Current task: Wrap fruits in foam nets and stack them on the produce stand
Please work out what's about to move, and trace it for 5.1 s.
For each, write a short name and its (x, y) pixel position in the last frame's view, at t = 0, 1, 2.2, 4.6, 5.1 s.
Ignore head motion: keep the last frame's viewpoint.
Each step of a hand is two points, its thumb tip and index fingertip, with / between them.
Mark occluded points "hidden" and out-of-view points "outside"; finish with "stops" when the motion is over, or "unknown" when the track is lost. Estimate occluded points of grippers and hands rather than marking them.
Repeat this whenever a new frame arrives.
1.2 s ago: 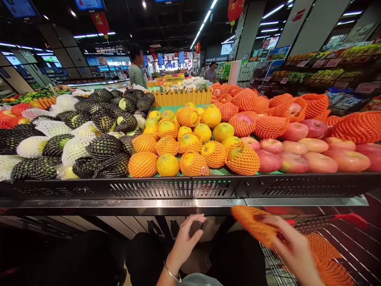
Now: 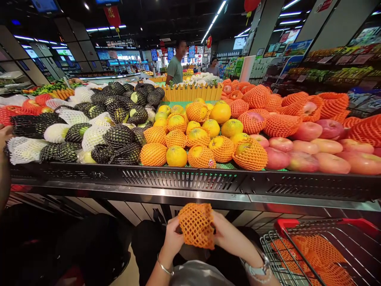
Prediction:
orange foam net with sticker: (197, 225) hidden (169, 202) (177, 154) (176, 155)
yellow-orange citrus fruit: (176, 156) (184, 168) (175, 193) (176, 152) (176, 153)
right hand: (199, 233)/(191, 219) (184, 177)/(195, 154) (185, 210)/(189, 202) unknown

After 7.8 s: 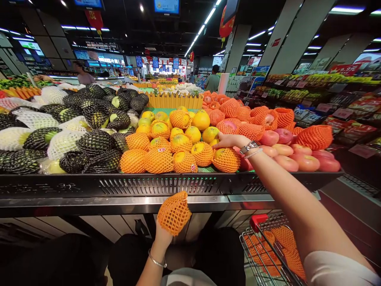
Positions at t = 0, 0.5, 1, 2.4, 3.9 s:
orange foam net: hidden (172, 212) (183, 206) (175, 206) (191, 212)
yellow citrus fruit: (217, 144) (227, 129) (205, 178) (178, 197) (189, 206)
right hand: (212, 149)/(214, 141) (225, 128)/(232, 121) (205, 192)/(211, 164) (194, 208)/(193, 211) (204, 211)/(198, 189)

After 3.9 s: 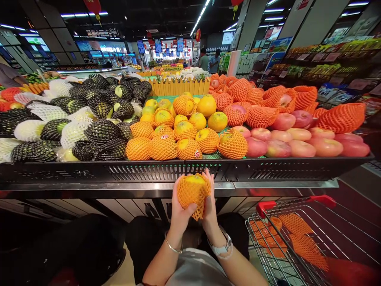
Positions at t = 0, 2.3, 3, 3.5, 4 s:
orange foam net: (194, 195) (226, 125) stops
yellow citrus fruit: (193, 190) (224, 125) stops
orange foam net: hidden hidden (317, 202) (223, 217) (215, 209)
left hand: (196, 203)/(183, 174) (185, 185)/(189, 183) (184, 191)/(189, 189) (210, 210)/(206, 208) (205, 207)/(211, 205)

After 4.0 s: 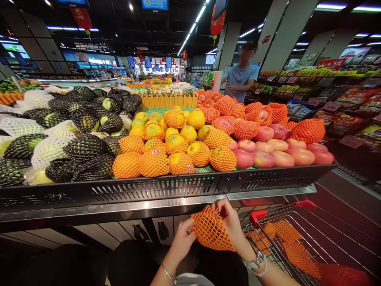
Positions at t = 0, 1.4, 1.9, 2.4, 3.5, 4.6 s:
orange foam net: (212, 229) hidden (160, 217) (182, 202) (185, 205) (175, 220)
large yellow citrus fruit: (196, 119) (196, 119) (197, 109) (200, 168) (193, 188) (180, 201)
right hand: (210, 215)/(220, 213) (189, 107)/(195, 104) (190, 110)/(200, 97) (192, 185)/(200, 155) (198, 195)/(193, 175) (202, 211)/(201, 219)

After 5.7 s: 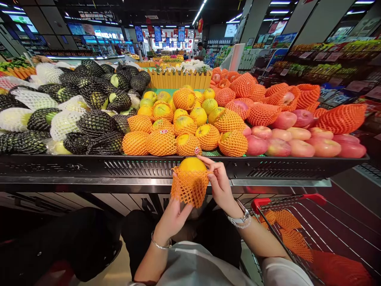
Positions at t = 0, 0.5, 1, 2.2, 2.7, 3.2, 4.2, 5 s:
orange foam net: (190, 186) (205, 192) (201, 194) (195, 205) (197, 201) (193, 196) (188, 191) (181, 189)
large yellow citrus fruit: (192, 173) (204, 186) (201, 190) (194, 200) (196, 198) (191, 196) (186, 193) (181, 192)
left hand: (190, 201)/(186, 182) (204, 215)/(208, 207) (202, 207)/(187, 172) unknown
right hand: (209, 171)/(209, 174) (218, 188)/(204, 180) (217, 185)/(208, 180) (212, 178)/(218, 165) (205, 180)/(204, 174) (206, 177)/(202, 175) (207, 177)/(208, 176) (195, 196)/(189, 176)

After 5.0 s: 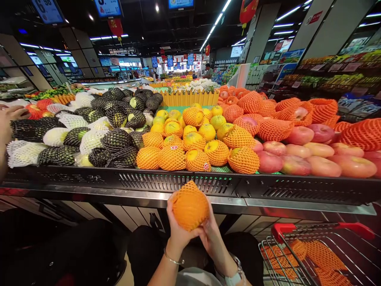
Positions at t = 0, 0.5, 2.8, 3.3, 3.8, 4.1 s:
orange foam net: (190, 207) (200, 211) (166, 111) stops
large yellow citrus fruit: (190, 209) (200, 212) (166, 110) stops
orange foam net with sticker: hidden hidden hidden hidden (327, 222) (274, 194)
left hand: (198, 233)/(173, 198) (178, 203)/(186, 201) (171, 114)/(164, 101) (161, 125)/(157, 112) (162, 187)/(169, 175) (199, 210)/(205, 199)
right hand: (205, 215)/(199, 193) (214, 227)/(204, 192) unknown

